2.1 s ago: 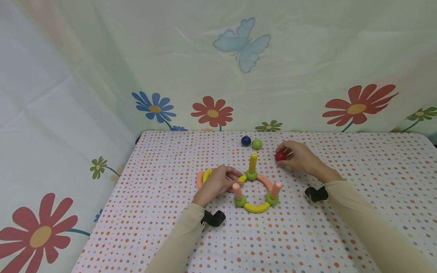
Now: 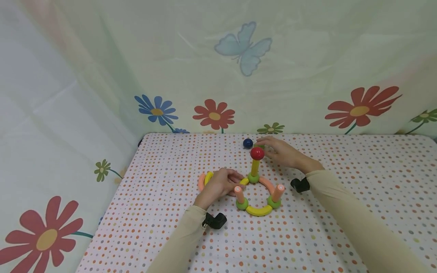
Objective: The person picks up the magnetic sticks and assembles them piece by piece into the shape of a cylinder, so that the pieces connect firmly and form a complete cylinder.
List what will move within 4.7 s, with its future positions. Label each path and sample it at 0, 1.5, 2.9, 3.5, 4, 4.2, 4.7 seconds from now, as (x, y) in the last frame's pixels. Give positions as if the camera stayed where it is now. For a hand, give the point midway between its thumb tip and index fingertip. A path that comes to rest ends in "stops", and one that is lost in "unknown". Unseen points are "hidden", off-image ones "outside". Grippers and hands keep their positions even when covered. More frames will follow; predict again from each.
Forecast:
green magnetic ball: (262, 146) (292, 166) (283, 181) stops
left hand: (253, 184) (252, 183) (252, 184) (253, 184) (253, 172) (253, 151) (261, 146)
right hand: (269, 149) (297, 170) (289, 186) (283, 205) (280, 205) stops

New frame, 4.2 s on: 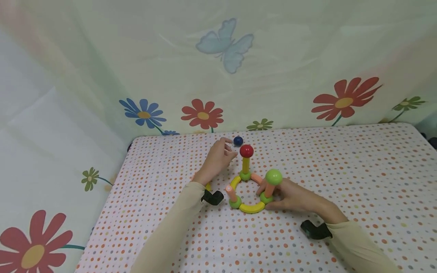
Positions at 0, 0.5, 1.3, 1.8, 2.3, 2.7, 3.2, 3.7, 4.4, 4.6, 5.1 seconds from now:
blue magnetic ball: (238, 141) (238, 142) (213, 163) (225, 182) (227, 185) stops
yellow curved magnetic stick: hidden hidden (207, 181) (207, 181) (207, 181) (207, 181) (207, 181) (207, 181) (212, 180) (215, 182) (222, 170)
left hand: (244, 148) (251, 143) (228, 166) (241, 188) (242, 187) (242, 199) (246, 203) (245, 203) (225, 178) (226, 180) (234, 170)
right hand: (270, 201) (272, 202) (273, 203) (272, 202) (272, 201) (271, 201) (271, 201) (271, 201) (280, 190) (285, 170) (256, 153)

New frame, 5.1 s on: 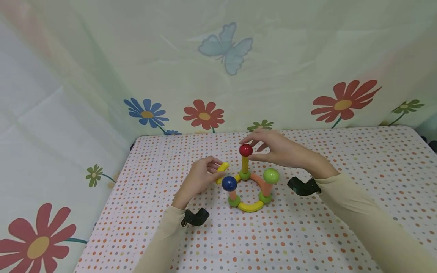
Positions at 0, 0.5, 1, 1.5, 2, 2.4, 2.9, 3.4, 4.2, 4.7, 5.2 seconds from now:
red magnetic ball: (246, 150) (245, 150) (245, 151) (245, 150) (245, 150) (245, 150) (246, 151) (254, 151) (271, 177) stops
green magnetic ball: (272, 176) (272, 176) (272, 176) (272, 176) (272, 176) (272, 176) (272, 176) (271, 182) (233, 183) stops
blue magnetic ball: (229, 184) (229, 184) (229, 184) (229, 179) (230, 179) (230, 179) (230, 179) (229, 172) (245, 151) stops
yellow curved magnetic stick: (222, 168) (229, 158) (229, 159) (228, 159) (229, 160) (229, 160) (229, 160) (233, 156) (262, 157) stops
left hand: (234, 170) (243, 158) (241, 156) (240, 157) (236, 158) (242, 195) (250, 193) (245, 188) (251, 172) (232, 167) (216, 175)
right hand: (255, 153) (252, 154) (248, 156) (235, 184) (255, 159) (280, 156) (253, 171) (256, 175) (272, 194) (285, 167) (259, 147)

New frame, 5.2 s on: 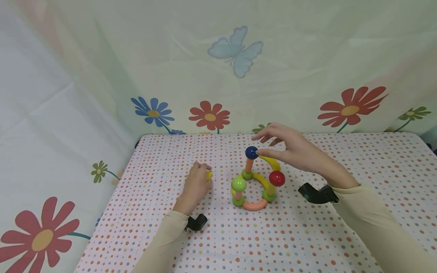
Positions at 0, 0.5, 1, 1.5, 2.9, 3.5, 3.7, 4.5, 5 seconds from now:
red magnetic ball: (277, 179) (277, 179) (277, 179) (277, 179) (277, 179) (277, 179) (277, 179) (278, 182) (246, 192)
green magnetic ball: (238, 184) (238, 184) (238, 184) (238, 184) (235, 179) (235, 179) (235, 179) (235, 176) (238, 156)
blue magnetic ball: (251, 152) (252, 153) (252, 152) (252, 152) (253, 152) (253, 152) (253, 152) (257, 153) (272, 169)
yellow curved magnetic stick: (272, 162) (272, 162) (272, 162) (272, 162) (272, 162) (272, 162) (272, 162) (273, 161) (267, 188)
yellow curved magnetic stick: (208, 175) (216, 177) (233, 158) (234, 161) (232, 164) (236, 160) (236, 160) (239, 158) (258, 154)
left hand: (220, 175) (226, 179) (245, 161) (248, 157) (246, 157) (240, 184) (251, 194) (250, 195) (249, 176)
right hand: (266, 149) (258, 156) (259, 156) (259, 155) (243, 183) (288, 149) (276, 166) (257, 175) (274, 187)

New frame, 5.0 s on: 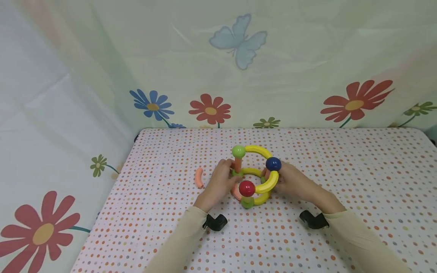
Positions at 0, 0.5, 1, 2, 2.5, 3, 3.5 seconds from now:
red magnetic ball: (247, 188) (229, 176) stops
green magnetic ball: (238, 152) (247, 145) stops
blue magnetic ball: (273, 165) (268, 173) (268, 174) (268, 174) (268, 174) (268, 174) hidden
yellow curved magnetic stick: (268, 184) (250, 185) (250, 185) (250, 185) (250, 185) (250, 185) hidden
pink curved magnetic stick: (198, 177) (198, 177) (202, 173) (210, 163) (232, 153) stops
left hand: (249, 172) (254, 166) (232, 157) (224, 163) (246, 152) (246, 149) (242, 149)
right hand: (275, 183) (274, 193) (288, 166) (255, 149) (255, 149) (257, 147) (239, 182)

